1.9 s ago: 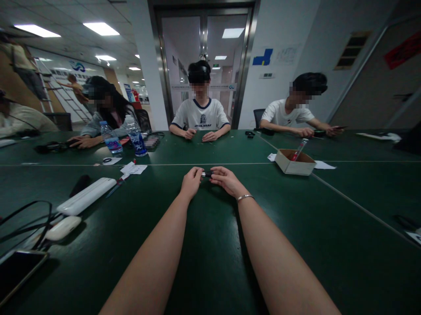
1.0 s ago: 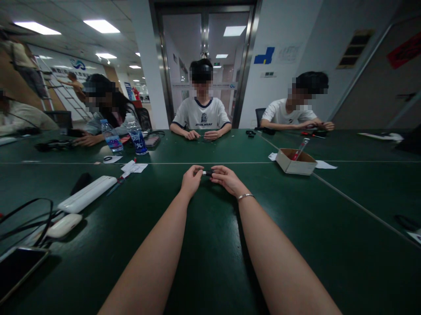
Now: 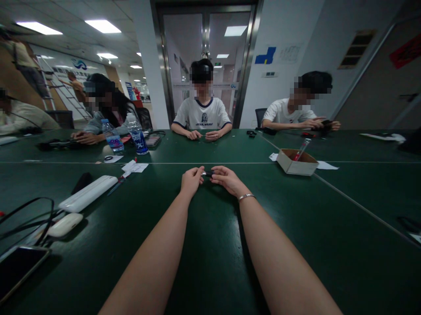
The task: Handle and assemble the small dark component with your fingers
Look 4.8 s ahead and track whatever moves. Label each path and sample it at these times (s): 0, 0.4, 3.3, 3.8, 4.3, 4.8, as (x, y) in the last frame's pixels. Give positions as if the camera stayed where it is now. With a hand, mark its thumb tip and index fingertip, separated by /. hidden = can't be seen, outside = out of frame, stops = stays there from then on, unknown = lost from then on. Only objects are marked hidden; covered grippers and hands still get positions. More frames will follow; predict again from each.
small black component with metal tip: (209, 174) (211, 174) (356, 245) (219, 177) stops
right hand: (212, 177)/(212, 169) (207, 180)/(210, 174) (330, 239)/(319, 231) (216, 182)/(214, 179) (210, 183)/(210, 178) (211, 182)/(210, 179)

